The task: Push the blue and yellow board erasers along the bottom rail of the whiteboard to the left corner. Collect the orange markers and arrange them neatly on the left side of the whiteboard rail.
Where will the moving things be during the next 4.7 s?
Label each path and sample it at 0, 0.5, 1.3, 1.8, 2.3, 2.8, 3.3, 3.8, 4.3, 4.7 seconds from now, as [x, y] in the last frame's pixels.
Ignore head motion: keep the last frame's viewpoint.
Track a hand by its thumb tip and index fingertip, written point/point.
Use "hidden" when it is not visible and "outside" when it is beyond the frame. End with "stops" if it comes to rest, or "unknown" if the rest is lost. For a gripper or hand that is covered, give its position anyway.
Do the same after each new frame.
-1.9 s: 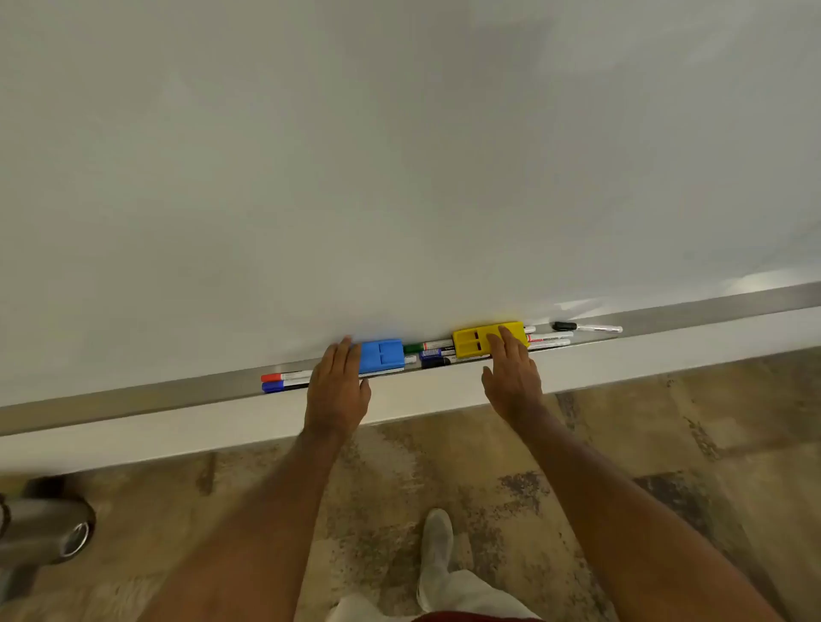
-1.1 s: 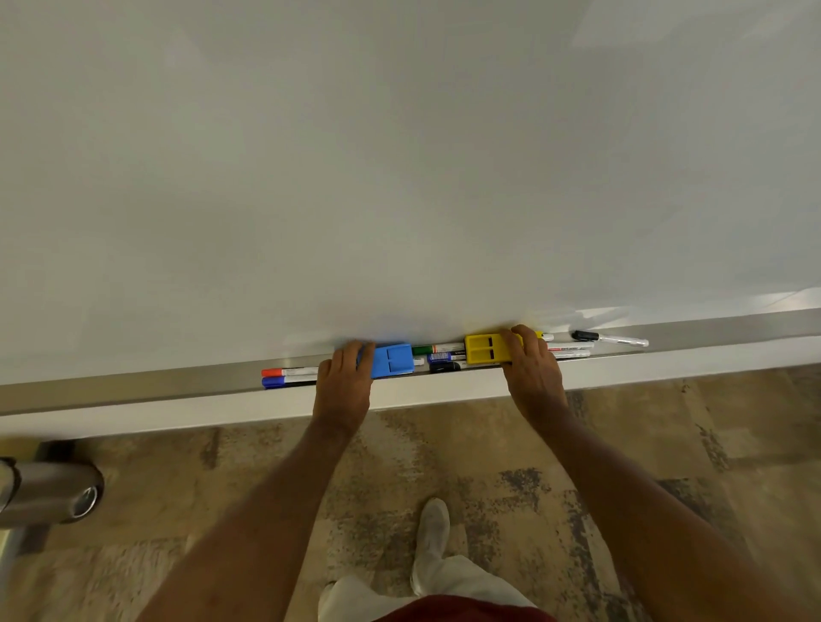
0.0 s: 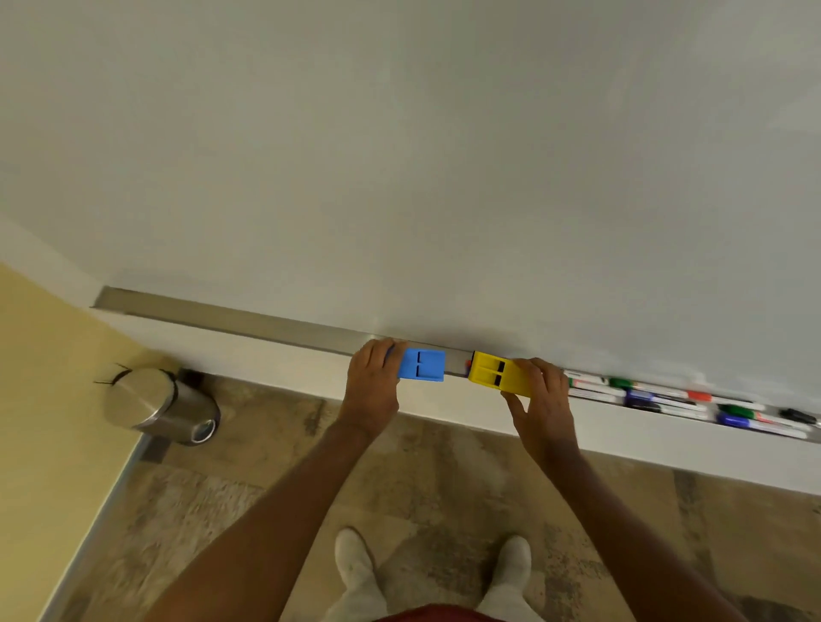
blue board eraser: [414, 364] [270, 326] [138, 304] [133, 299] [134, 302] [130, 300] stops
yellow board eraser: [503, 373] [366, 343] [236, 314] [195, 311] stops
left hand: [384, 387]/[394, 350] [247, 345]/[251, 310] [105, 320]/[112, 291] [99, 313]/[106, 282] [103, 311]/[110, 283] [117, 322]/[121, 296] [116, 320]/[118, 292] [148, 325]/[155, 302] [283, 351]/[291, 323] [412, 377]/[419, 346]
right hand: [500, 396]/[513, 364] [364, 361]/[373, 330] [230, 331]/[231, 299] [182, 323]/[189, 296] [181, 324]/[187, 297] [178, 331]/[182, 312] [172, 331]/[174, 309] [200, 339]/[205, 313] [342, 365]/[361, 340] [471, 402]/[493, 378]

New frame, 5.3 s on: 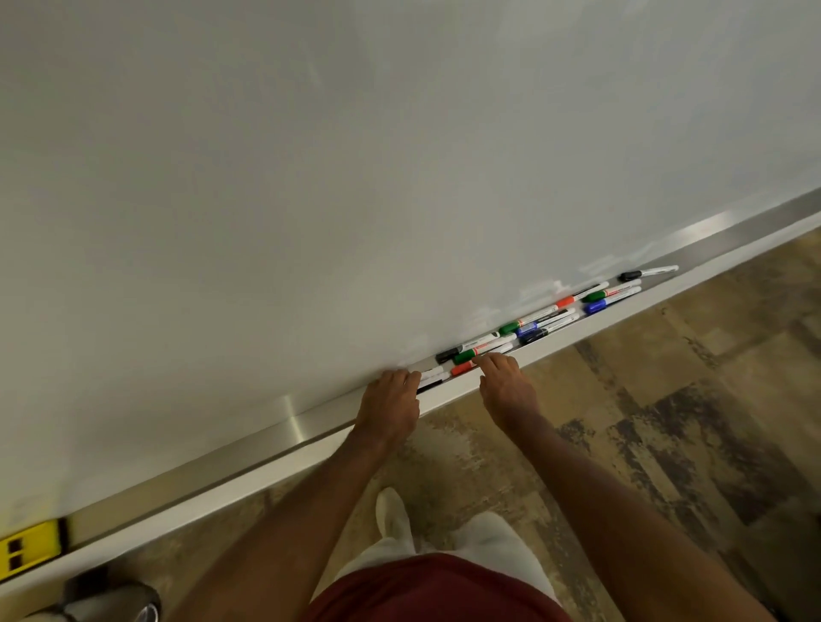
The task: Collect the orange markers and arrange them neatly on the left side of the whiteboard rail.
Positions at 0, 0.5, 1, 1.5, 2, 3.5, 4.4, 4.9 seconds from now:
orange-capped marker: [430, 373] [430, 373] [416, 379] [421, 378] hidden [511, 364] [402, 395] [229, 479]
orange-capped marker: [472, 364] [472, 364] [477, 361] [481, 361] [522, 336] [525, 348] [406, 384] [221, 474]
orange-capped marker: [582, 294] [582, 294] [582, 294] [582, 294] [582, 294] [573, 301] [409, 374] [230, 458]
left hand: [412, 402]/[415, 378] [411, 387]/[417, 371] [411, 389]/[414, 372] [417, 384]/[421, 371] [518, 349]/[510, 335] [513, 349]/[510, 345] [402, 384]/[399, 379] [216, 476]/[213, 466]
right hand: [485, 377]/[479, 355] [489, 361]/[482, 350] [492, 366]/[479, 349] [494, 361]/[480, 348] [531, 339]/[518, 331] [588, 298]/[584, 294] [423, 376]/[407, 371] [252, 462]/[209, 462]

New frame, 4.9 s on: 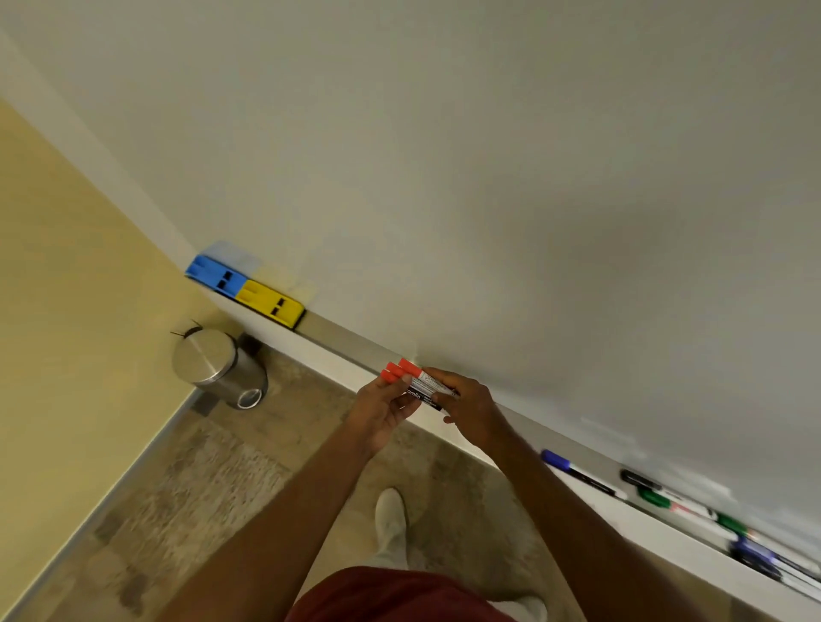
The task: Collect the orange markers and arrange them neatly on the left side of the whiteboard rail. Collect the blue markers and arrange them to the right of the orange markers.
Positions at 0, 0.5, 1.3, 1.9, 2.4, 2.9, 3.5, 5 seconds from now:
orange-capped marker: [410, 390] [349, 357] [337, 347] [333, 347] [344, 351] [331, 343] [319, 339] [319, 339]
orange-capped marker: [417, 383] [354, 350] [339, 342] [338, 342] [347, 345] [333, 338] [323, 334] [323, 334]
orange-capped marker: [427, 378] [358, 345] [339, 334] [343, 332] [351, 340] [337, 332] [326, 327] [326, 327]
left hand: [410, 381]/[413, 372] [335, 346]/[340, 340] [332, 355]/[323, 330] [338, 363]/[330, 337] [340, 370]/[335, 338] [328, 363]/[322, 331] [351, 372]/[347, 340] [582, 483]/[591, 476]
right hand: [434, 395]/[416, 368] [363, 356]/[354, 338] [336, 350]/[341, 331] [345, 364]/[346, 339] [372, 362]/[375, 344] [355, 353]/[361, 341] [376, 354]/[375, 343] outside

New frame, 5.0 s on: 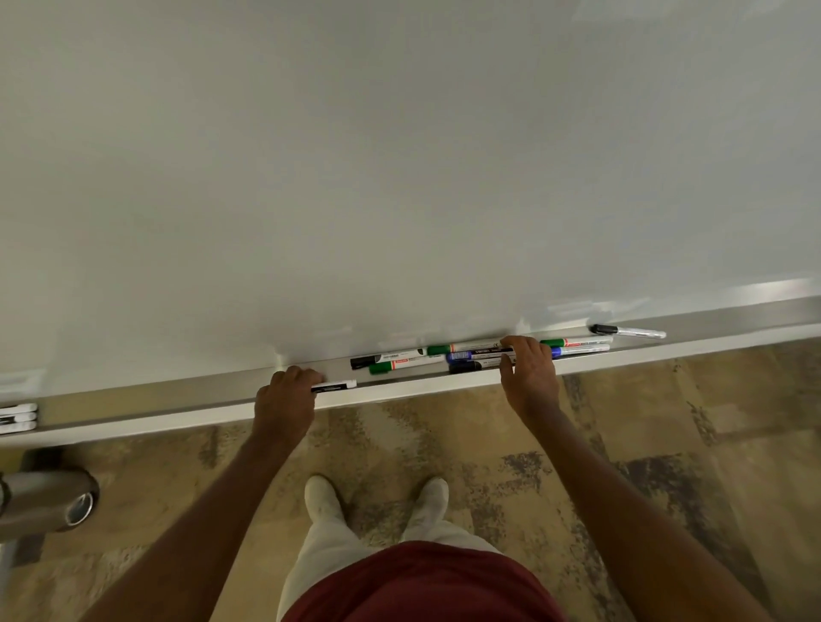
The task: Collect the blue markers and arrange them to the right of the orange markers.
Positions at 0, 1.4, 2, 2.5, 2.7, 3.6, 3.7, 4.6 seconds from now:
blue-capped marker: [323, 386] [454, 369] [460, 368] [450, 370] [445, 371] [297, 399] [249, 406] [65, 421]
blue-capped marker: [478, 354] [461, 362] [469, 364] [459, 364] [453, 365] [303, 390] [257, 396] [72, 412]
blue-capped marker: [580, 350] [580, 350] [580, 350] [572, 352] [569, 352] [302, 383] [248, 389] [41, 409]
left hand: [308, 396]/[318, 385] [448, 354]/[441, 340] [449, 357]/[450, 352] [439, 361]/[439, 355] [434, 361]/[433, 356] [275, 389]/[277, 380] [234, 396]/[236, 385] [16, 436]/[1, 413]
right hand: [507, 359]/[508, 346] [493, 381]/[483, 364] [571, 361]/[568, 342] [578, 359]/[572, 343] [571, 355]/[565, 345] [317, 392]/[303, 387] [278, 399]/[262, 394] [95, 409]/[90, 397]

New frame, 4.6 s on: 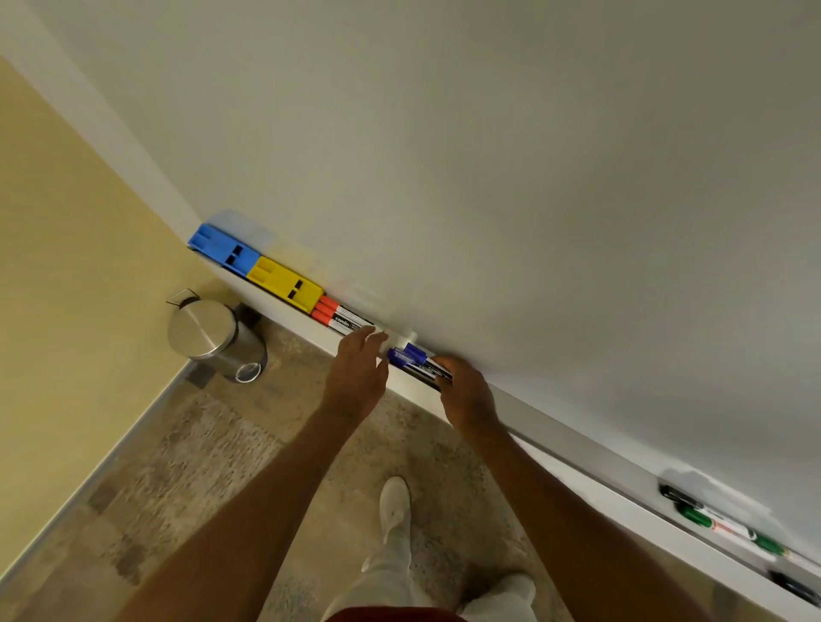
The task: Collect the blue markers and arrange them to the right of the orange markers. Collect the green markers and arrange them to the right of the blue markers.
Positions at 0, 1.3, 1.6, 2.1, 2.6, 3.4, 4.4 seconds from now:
blue-capped marker: [428, 360] [418, 349] [416, 348] [419, 352] [418, 350] stops
left hand: [385, 361]/[383, 335] [387, 370]/[385, 339] [385, 372]/[384, 340] [383, 375]/[395, 346] [384, 373]/[395, 344] [478, 428]/[485, 398] [742, 575]/[748, 546]
right hand: [439, 375]/[434, 360] [430, 393]/[427, 364] [429, 391]/[422, 363] [451, 388]/[451, 364] [449, 383]/[450, 361] [547, 443]/[543, 431] outside

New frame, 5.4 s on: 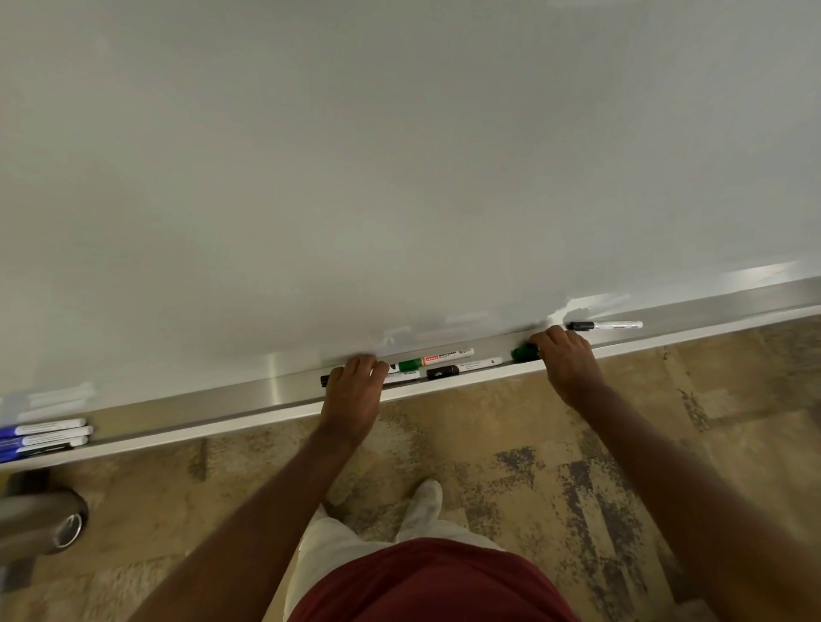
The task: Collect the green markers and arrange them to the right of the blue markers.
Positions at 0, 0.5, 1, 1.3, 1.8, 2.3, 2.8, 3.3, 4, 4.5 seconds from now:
green-capped marker: [396, 377] [396, 377] [395, 380] [393, 379] [391, 371] [332, 384] [234, 395] [152, 417] [113, 430] [133, 429]
green-capped marker: [436, 359] [436, 359] [436, 359] [424, 362] [422, 352] [325, 370] [222, 385] [145, 412] [103, 426] [120, 428]
green-capped marker: [531, 351] [507, 353] [459, 360] [455, 358] [461, 358] [377, 366] [280, 371] [172, 397] [136, 409] [152, 414]
left hand: [364, 396]/[377, 375] [366, 396]/[373, 383] [368, 390]/[370, 377] [369, 387]/[372, 375] [382, 377]/[383, 367] [320, 385]/[314, 363] [204, 392]/[209, 385] [127, 420]/[136, 412] [62, 447]/[65, 428] [53, 459]/[58, 427]
right hand: [548, 353]/[539, 342] [520, 361]/[508, 346] [465, 366]/[461, 346] [466, 364]/[457, 343] [457, 368]/[460, 351] [362, 378]/[360, 361] [256, 391]/[247, 376] [140, 416]/[127, 403] [119, 427]/[102, 422] [128, 430]/[119, 416]

